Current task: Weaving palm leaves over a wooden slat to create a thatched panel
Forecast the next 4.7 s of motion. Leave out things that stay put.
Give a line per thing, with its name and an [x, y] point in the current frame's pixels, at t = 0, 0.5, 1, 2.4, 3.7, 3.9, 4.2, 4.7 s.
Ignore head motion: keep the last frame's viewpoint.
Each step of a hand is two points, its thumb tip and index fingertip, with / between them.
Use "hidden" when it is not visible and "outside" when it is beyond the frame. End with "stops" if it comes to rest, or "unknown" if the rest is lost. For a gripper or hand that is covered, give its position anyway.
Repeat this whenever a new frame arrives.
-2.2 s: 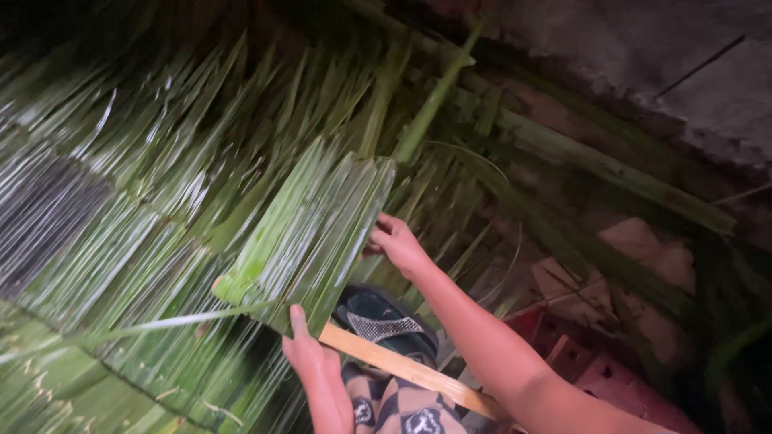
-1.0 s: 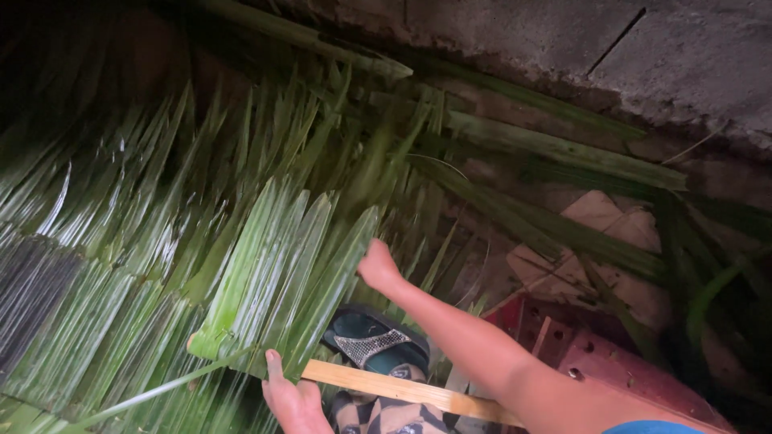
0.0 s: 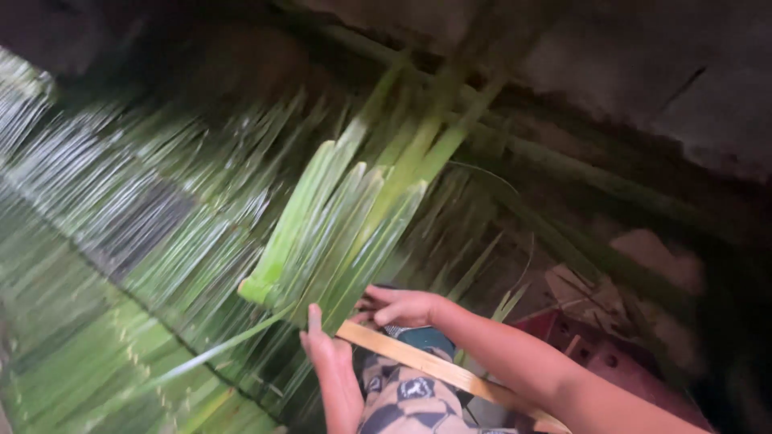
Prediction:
palm leaf panel on wooden slat: [328, 247] [326, 253] [329, 247] [342, 259] stops
left hand: [312, 305]/[312, 304] [320, 298]/[314, 299] [308, 292]/[306, 292] [345, 295]/[332, 292] [341, 291]/[337, 289] stops
right hand: [369, 320]/[345, 303] [341, 283]/[352, 285] [347, 290]/[359, 293] [374, 287]/[383, 284] [356, 280]/[375, 279] [355, 283]/[373, 279] [368, 283]/[373, 281] [350, 289]/[358, 284]

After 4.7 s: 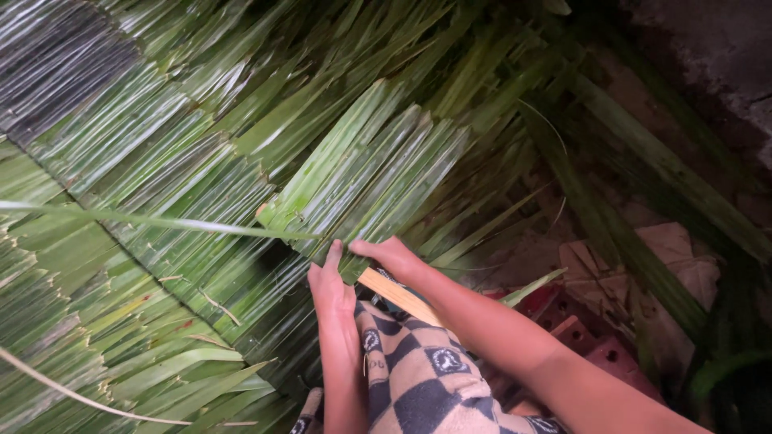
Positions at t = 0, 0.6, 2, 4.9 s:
palm leaf panel on wooden slat: [355, 188] [345, 187] [348, 181] [346, 171]
long thin palm stitching strip: [181, 224] [181, 224] [181, 224] outside
left hand: [339, 239]/[334, 238] [335, 238]/[331, 232] [264, 249]/[262, 255] outside
right hand: [354, 234]/[361, 226] [336, 233]/[355, 214] [332, 228]/[346, 218] [328, 223]/[338, 226]

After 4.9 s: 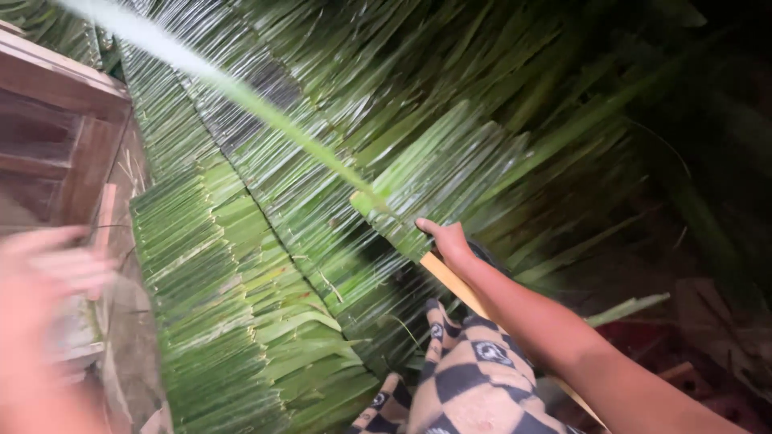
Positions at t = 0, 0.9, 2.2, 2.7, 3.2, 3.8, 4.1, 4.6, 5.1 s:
long thin palm stitching strip: [223, 84] [271, 245] [262, 236] [333, 162] [285, 156] [294, 197] [345, 158] [517, 244] [516, 257]
left hand: [130, 257]/[136, 229] [308, 243]/[289, 261] [329, 259]/[326, 248] [382, 231]/[380, 223] [374, 215]/[372, 211] [387, 222]/[388, 219] [398, 221]/[397, 218] [398, 226]/[399, 224] [404, 227]/[410, 226]

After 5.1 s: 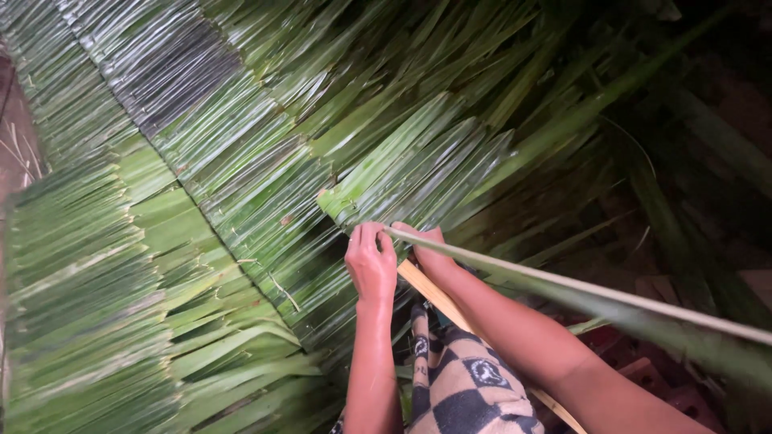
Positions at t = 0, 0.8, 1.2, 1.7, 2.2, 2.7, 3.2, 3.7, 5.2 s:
long thin palm stitching strip: [507, 266] [486, 237] [489, 250] [497, 248] [495, 257] [497, 264] [497, 267] [497, 262] [502, 264]
left hand: [377, 232]/[384, 231] [382, 228]/[383, 238] [387, 251]/[386, 241] [391, 234]/[392, 228] [390, 240]/[392, 235] [390, 234]/[391, 230] [389, 238]/[390, 235] [389, 242]/[391, 239] [402, 239]/[403, 239]

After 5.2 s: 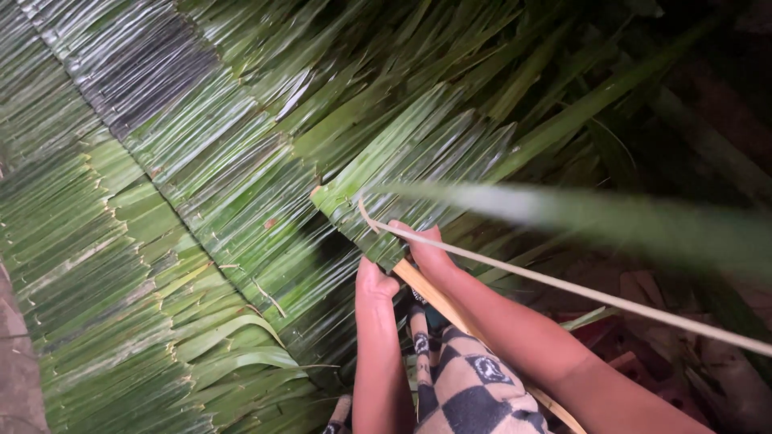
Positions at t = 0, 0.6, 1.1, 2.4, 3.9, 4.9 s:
palm leaf panel on wooden slat: [401, 181] [401, 177] [401, 179] [393, 198] [391, 203] [402, 189]
long thin palm stitching strip: [489, 262] [488, 277] [487, 273] [497, 249] [501, 245] [506, 237]
left hand: [388, 239]/[389, 239] [389, 238]/[390, 239] [390, 234]/[391, 237] [374, 241]/[381, 242] [372, 249]/[376, 242] [387, 239]/[385, 229]
right hand: [392, 226]/[401, 233] [392, 224]/[403, 226] [391, 226]/[403, 222] [391, 231]/[398, 230] [392, 236]/[400, 239] [394, 225]/[402, 212]

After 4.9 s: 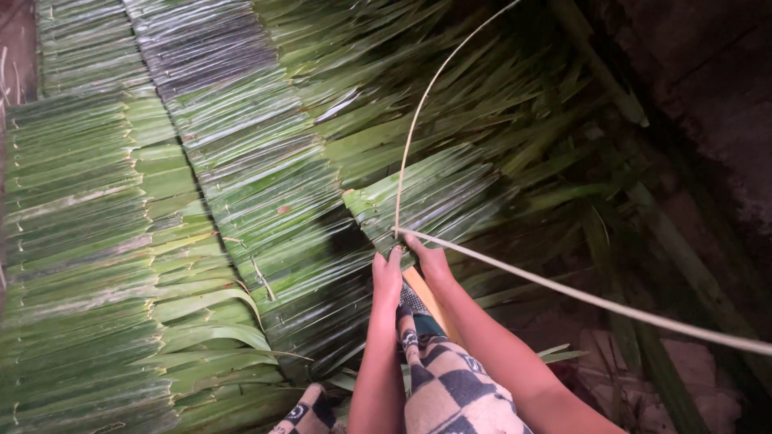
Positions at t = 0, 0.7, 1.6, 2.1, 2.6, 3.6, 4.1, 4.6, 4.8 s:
palm leaf panel on wooden slat: [420, 205] [425, 191] [422, 194] [431, 175] [433, 164] [433, 172] [418, 174] [401, 178] [401, 176]
long thin palm stitching strip: [501, 265] [480, 259] [326, 122] [389, 303] [437, 167] [451, 263] [399, 301] [359, 157] [270, 167]
left hand: [398, 244]/[397, 236] [405, 240]/[401, 244] [416, 247]/[415, 246] [301, 268]/[328, 261] [290, 252]/[300, 225] [431, 297]/[442, 294] [368, 353]/[359, 312] [418, 236]/[397, 217] [404, 220]/[400, 215]
right hand: [405, 235]/[413, 226] [399, 225]/[404, 232] [396, 225]/[400, 227] [408, 201]/[416, 205] [411, 189]/[418, 194] [413, 197]/[425, 204] [405, 204]/[413, 207] [383, 207]/[381, 226] [385, 204]/[378, 222]

